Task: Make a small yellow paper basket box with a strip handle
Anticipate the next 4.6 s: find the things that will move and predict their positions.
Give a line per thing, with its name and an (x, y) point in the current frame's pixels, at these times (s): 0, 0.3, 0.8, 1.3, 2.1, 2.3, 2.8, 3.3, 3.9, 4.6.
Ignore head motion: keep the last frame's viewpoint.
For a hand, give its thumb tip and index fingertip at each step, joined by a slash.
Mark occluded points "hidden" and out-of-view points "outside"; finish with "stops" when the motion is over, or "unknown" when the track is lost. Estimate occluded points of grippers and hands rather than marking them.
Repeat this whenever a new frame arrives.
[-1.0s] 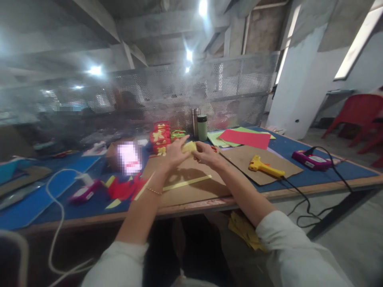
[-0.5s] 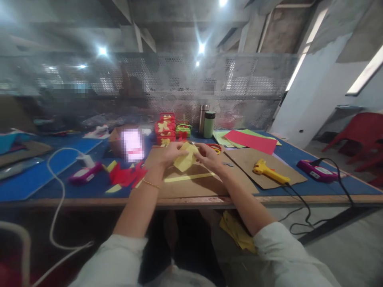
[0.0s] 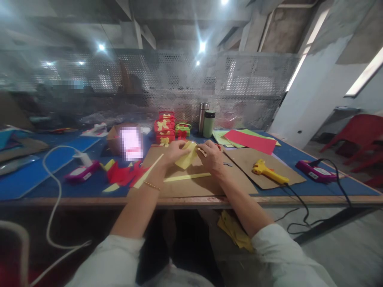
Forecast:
folded yellow paper box: (186, 156) (187, 157) (189, 158) (189, 156) (193, 151) (194, 151) (194, 151) (193, 149) (196, 145) hidden
left hand: (192, 152)/(189, 151) (193, 152)/(190, 151) (194, 152)/(193, 149) (187, 145)/(187, 144) (192, 150)/(192, 154) (193, 150)/(192, 154) (191, 151)/(192, 155) (190, 149)/(191, 153) (193, 146)/(192, 148) unknown
right hand: (198, 149)/(195, 149) (198, 150)/(196, 151) (196, 151)/(198, 153) (194, 150)/(199, 153) (195, 151)/(198, 152) (194, 151)/(198, 155) (194, 150)/(196, 152) (196, 151)/(195, 152) (241, 155)/(235, 152) (263, 172)/(269, 176)

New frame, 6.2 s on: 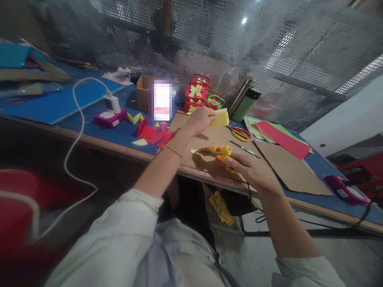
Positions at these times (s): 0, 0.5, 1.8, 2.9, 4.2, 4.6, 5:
yellow hot glue gun: (221, 153) (222, 152) (222, 152) (223, 152) (289, 163) (294, 168) (294, 168)
right hand: (223, 158)/(222, 167) (224, 158)/(221, 164) (224, 156)/(222, 164) (226, 157)/(221, 161) (289, 169)/(297, 175) (222, 149)/(218, 154) (203, 152)/(201, 154)

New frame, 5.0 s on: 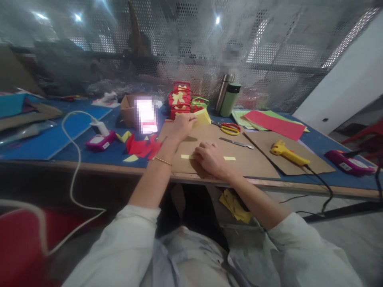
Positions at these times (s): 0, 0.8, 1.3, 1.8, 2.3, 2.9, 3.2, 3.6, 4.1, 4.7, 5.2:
folded yellow paper box: (202, 118) (205, 133) (205, 138) stops
yellow paper strip: (208, 158) (252, 135) (248, 138) (243, 138) (240, 140) (237, 140) stops
left hand: (196, 120)/(196, 126) (201, 130)/(201, 132) (203, 135)/(204, 136) (205, 135)/(205, 137) (212, 136)/(205, 140) (210, 137)/(207, 141) (209, 137)/(205, 141) (210, 137)/(205, 140) (210, 138)/(206, 141) (209, 136)/(205, 140) (209, 134)/(202, 139)
right hand: (196, 155)/(195, 157) (233, 126)/(230, 131) (227, 132)/(223, 136) (227, 134)/(222, 139) (225, 136)/(221, 140) (221, 136)/(218, 140) (220, 136)/(218, 140) (220, 136)/(218, 139) (220, 136)/(218, 139) (218, 135)/(215, 137) (218, 134)/(215, 138)

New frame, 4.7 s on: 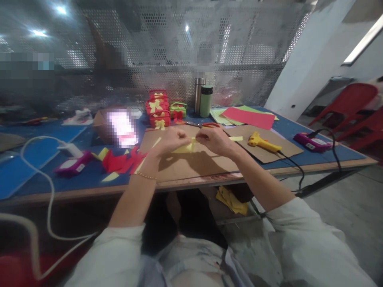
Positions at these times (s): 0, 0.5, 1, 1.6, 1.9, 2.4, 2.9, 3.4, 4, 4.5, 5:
folded yellow paper box: (187, 147) (187, 146) (179, 135) (183, 134) (184, 135) (185, 135) (187, 132) (186, 138) (189, 142) (190, 143) (195, 139)
yellow paper strip: (216, 139) (217, 137) (187, 132) (182, 137) (181, 141) (182, 150) (183, 153) (180, 155) (181, 157) (178, 156) (183, 151)
left hand: (189, 141)/(187, 145) (189, 139)/(184, 145) (178, 127)/(178, 132) (179, 126)/(178, 133) (179, 127)/(180, 133) (178, 128)/(180, 133) (184, 131)/(185, 133) (187, 131)/(187, 134) (194, 138)/(192, 138) (193, 140)/(189, 141) (193, 141)/(192, 143)
right hand: (199, 139)/(197, 141) (198, 137)/(196, 141) (203, 139)/(199, 145) (191, 148)/(187, 152) (186, 153)/(184, 156) (179, 152)/(181, 155) (184, 142)/(182, 145) (190, 127)/(189, 129) (192, 129)/(194, 133) (192, 132)/(197, 136) (198, 126)/(203, 130)

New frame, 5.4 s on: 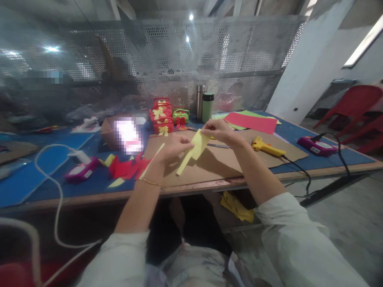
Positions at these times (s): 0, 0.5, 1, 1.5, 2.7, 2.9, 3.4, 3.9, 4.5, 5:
folded yellow paper box: (199, 144) (187, 132) (188, 132) (186, 133) (186, 143) (188, 146) (190, 144) (188, 148) stops
yellow paper strip: (188, 156) (185, 146) (185, 147) (185, 147) (186, 148) (192, 143) (199, 136) (203, 134) stops
left hand: (195, 147)/(192, 151) (188, 134)/(185, 139) (190, 133)/(185, 139) (188, 133)/(184, 140) (187, 138)/(188, 136) (184, 136)/(188, 139) (188, 139)/(193, 139) (188, 143)/(189, 144) stops
right hand: (200, 131)/(204, 135) (185, 144)/(192, 155) (186, 146)/(191, 155) (190, 141)/(193, 152) (188, 144)/(185, 145) (192, 141)/(187, 140) (194, 139)/(193, 142) (196, 141)/(194, 143) (199, 144)/(197, 145) (196, 143)/(197, 145)

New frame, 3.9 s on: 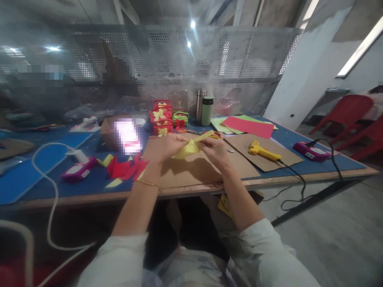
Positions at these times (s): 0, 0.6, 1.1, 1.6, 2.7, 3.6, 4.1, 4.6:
folded yellow paper box: (187, 150) (188, 150) (189, 152) (188, 151) (185, 149) (178, 145) (180, 147) (181, 148)
yellow paper strip: (202, 137) (202, 138) (204, 138) (204, 136) (197, 131) (183, 121) (190, 123) (192, 126)
red and yellow scissors: (212, 135) (212, 135) (212, 135) (212, 135) (207, 137) (214, 147) stops
left hand: (187, 146)/(188, 146) (187, 146)/(188, 147) (188, 148)/(190, 147) (188, 146)/(189, 148) (183, 142)/(185, 141) (179, 136)/(177, 137) (182, 140)/(181, 141) (182, 141)/(181, 142)
right hand: (196, 143)/(193, 145) (197, 146)/(196, 148) (196, 145)/(196, 147) (200, 143)/(199, 144) (203, 138)/(205, 133) (204, 151)/(203, 142) stops

